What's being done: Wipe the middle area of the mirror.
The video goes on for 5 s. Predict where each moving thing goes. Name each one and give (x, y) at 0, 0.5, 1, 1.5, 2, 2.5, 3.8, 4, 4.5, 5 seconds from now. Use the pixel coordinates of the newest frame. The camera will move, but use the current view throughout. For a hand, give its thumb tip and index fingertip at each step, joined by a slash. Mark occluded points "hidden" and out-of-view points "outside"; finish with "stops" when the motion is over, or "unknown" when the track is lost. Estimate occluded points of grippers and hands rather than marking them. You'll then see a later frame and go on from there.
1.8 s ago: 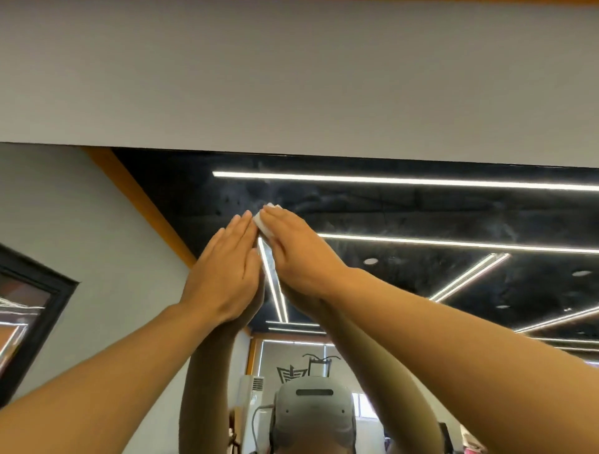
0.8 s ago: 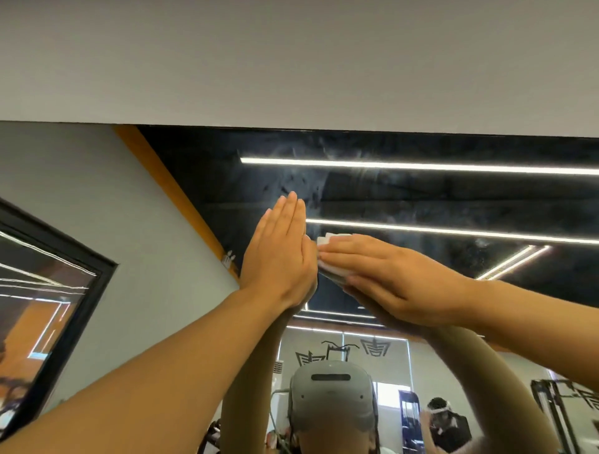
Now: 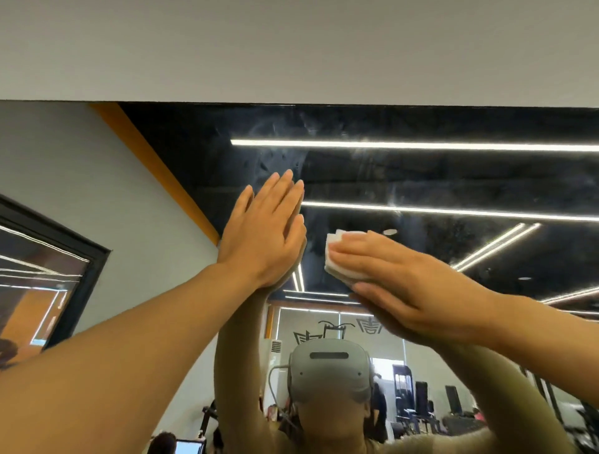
folded white wipe: (342, 255) (402, 143) (400, 271) (409, 149) (470, 263) (454, 169) (538, 242) (540, 248) (550, 204) (518, 214)
left hand: (301, 215)/(299, 178) (311, 219)/(315, 185) (346, 226)/(335, 185) (380, 239)/(360, 195) (383, 240)/(359, 199) (380, 239)/(359, 198) (471, 278)/(444, 228) (476, 280)/(444, 229) (472, 279)/(445, 228) (470, 278)/(443, 229)
right hand: (354, 282)/(327, 251) (413, 155)/(398, 138) (419, 317)/(397, 266) (417, 174)/(408, 156) (460, 300)/(449, 254) (435, 178)/(456, 145) (543, 258)/(529, 194) (523, 261)/(528, 203) (548, 200)/(561, 163) (520, 201)/(528, 176)

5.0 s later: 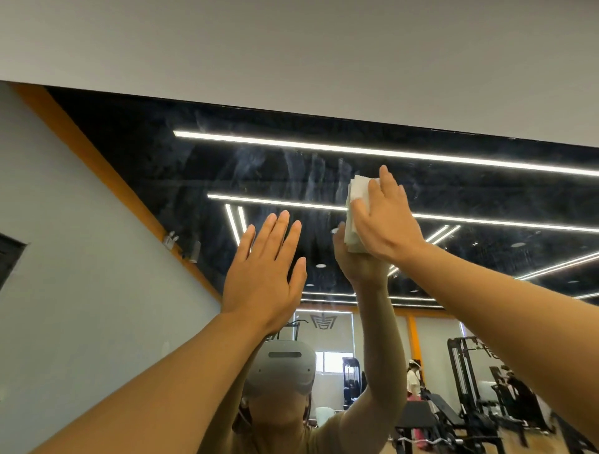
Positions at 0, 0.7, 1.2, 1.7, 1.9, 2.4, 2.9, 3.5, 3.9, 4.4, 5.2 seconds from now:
folded white wipe: (358, 208) (345, 211) (336, 219) (376, 219) (380, 183) (416, 278) (399, 196) (417, 303) (398, 238) (400, 388) (401, 257)
left hand: (302, 256)/(296, 218) (302, 257)/(296, 217) (303, 257)/(296, 215) (305, 258)/(298, 220) (303, 258)/(296, 220) (333, 282)/(322, 239) (331, 282)/(321, 240) (344, 346)/(331, 296) (343, 348)/(330, 298) (344, 346)/(330, 297) (289, 362)/(280, 309)
right hand: (354, 197)/(368, 178) (337, 218)/(345, 184) (337, 214)/(322, 187) (382, 218)/(384, 184) (370, 185)/(381, 161) (417, 290)/(405, 252) (402, 207)/(403, 177) (422, 318)/(413, 273) (403, 252)/(399, 213) (411, 421)/(398, 363) (394, 292)/(394, 257)

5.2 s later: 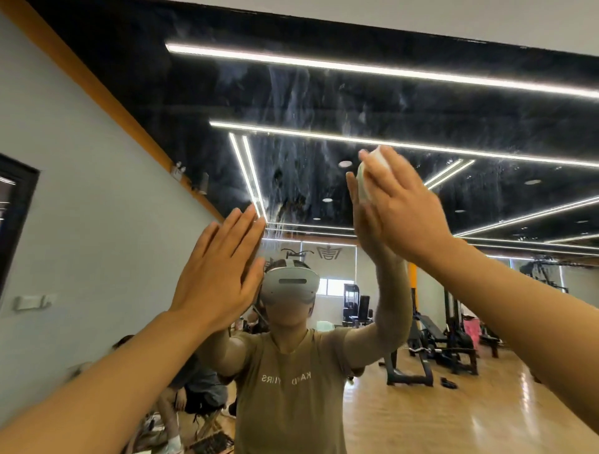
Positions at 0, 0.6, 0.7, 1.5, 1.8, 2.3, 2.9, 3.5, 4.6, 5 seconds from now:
folded white wipe: (371, 172) (361, 189) (349, 179) (353, 123) (336, 242) (392, 137) (323, 238) (323, 132) (298, 154) (257, 252)
left hand: (263, 255)/(257, 215) (260, 258)/(260, 220) (259, 258)/(260, 220) (257, 262)/(257, 222) (256, 260)/(255, 221) (255, 260)/(257, 220) (258, 260)/(255, 221) (255, 262)/(257, 220) (202, 253)/(201, 213) (200, 253)/(201, 213)
right hand: (360, 204)/(366, 172) (350, 177)/(357, 144) (345, 187)/(353, 153) (350, 126)/(363, 96) (341, 256)/(336, 222) (394, 143)/(403, 109) (334, 277)/(310, 244) (334, 145)/(330, 102) (298, 161)/(310, 129) (265, 270)/(260, 232)

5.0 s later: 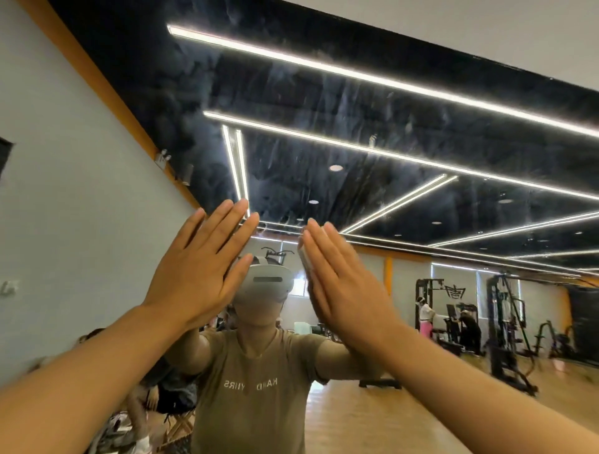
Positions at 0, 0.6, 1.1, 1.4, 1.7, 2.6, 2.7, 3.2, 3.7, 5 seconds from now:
folded white wipe: (305, 255) (321, 132) (274, 234) (268, 132) (243, 149) (222, 172) (216, 217) (228, 300) (262, 194) (296, 275)
left hand: (250, 252)/(249, 210) (244, 255)/(250, 213) (218, 239)/(219, 197) (190, 243)/(186, 200) (186, 243)/(185, 198) (184, 242)/(184, 199) (183, 241)/(184, 198) (167, 307)/(161, 250) (180, 350)/(172, 300) (177, 355)/(165, 301)
right hand: (313, 273)/(310, 235) (316, 137)/(339, 101) (262, 266)/(262, 227) (266, 133)/(283, 105) (237, 159)/(254, 126) (218, 184)/(236, 151) (209, 238)/(222, 200) (216, 328)/(221, 283) (256, 206)/(274, 173) (289, 294)/(306, 250)

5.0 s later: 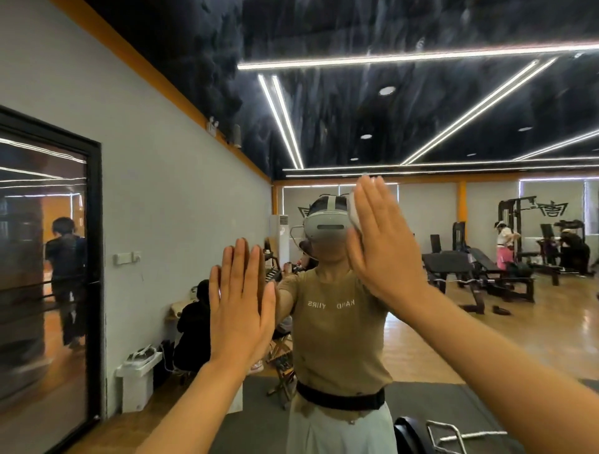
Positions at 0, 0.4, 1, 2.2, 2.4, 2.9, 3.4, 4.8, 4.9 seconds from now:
folded white wipe: (355, 208) (385, 282) (400, 100) (447, 137) (466, 244) (476, 140) (481, 242) (516, 388) (519, 399)
left hand: (269, 282)/(251, 243) (344, 293)/(331, 252) (343, 291)/(328, 252) (420, 284)/(406, 241) (420, 284)/(403, 246) (415, 288)/(401, 248) (413, 290)/(404, 249) (421, 367)/(406, 321) (422, 375)/(405, 328)
right hand: (350, 225)/(361, 183) (378, 305)/(371, 266) (391, 118)/(399, 83) (429, 177)/(435, 138) (445, 285)/(451, 242) (463, 185)/(466, 145) (481, 260)/(485, 219) (509, 416)/(511, 372) (512, 427)/(511, 382)

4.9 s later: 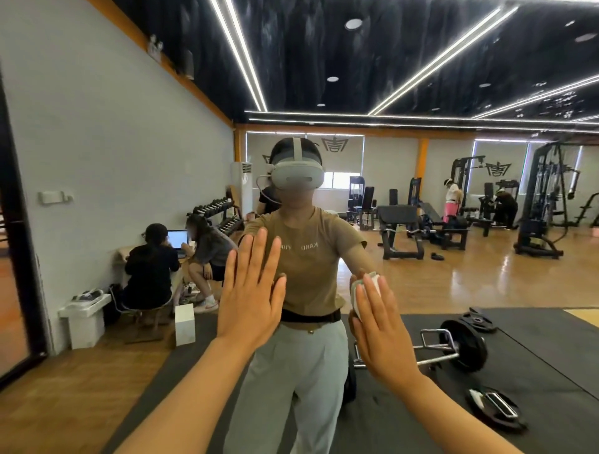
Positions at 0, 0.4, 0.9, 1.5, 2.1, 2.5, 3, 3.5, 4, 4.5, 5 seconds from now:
folded white wipe: (362, 293) (363, 215) (323, 234) (339, 151) (297, 242) (320, 102) (257, 276) (252, 92) (204, 260) (232, 123) (193, 279)
left hand: (282, 275)/(271, 235) (280, 279)/(271, 242) (281, 279)/(271, 242) (280, 279)/(270, 242) (261, 283)/(251, 242) (200, 267)/(183, 225) (178, 261)/(165, 221) (166, 245)/(152, 206) (161, 249)/(153, 210) (110, 244)/(95, 204) (103, 248)/(95, 209)
right hand: (354, 314)/(358, 280) (355, 242)/(353, 207) (323, 259)/(320, 227) (340, 150)/(349, 112) (303, 268)/(284, 245) (320, 96)/(337, 53) (239, 297)/(215, 284) (252, 103)/(262, 60) (195, 278)/(167, 264) (229, 133)/(243, 89) (197, 302)/(170, 280)

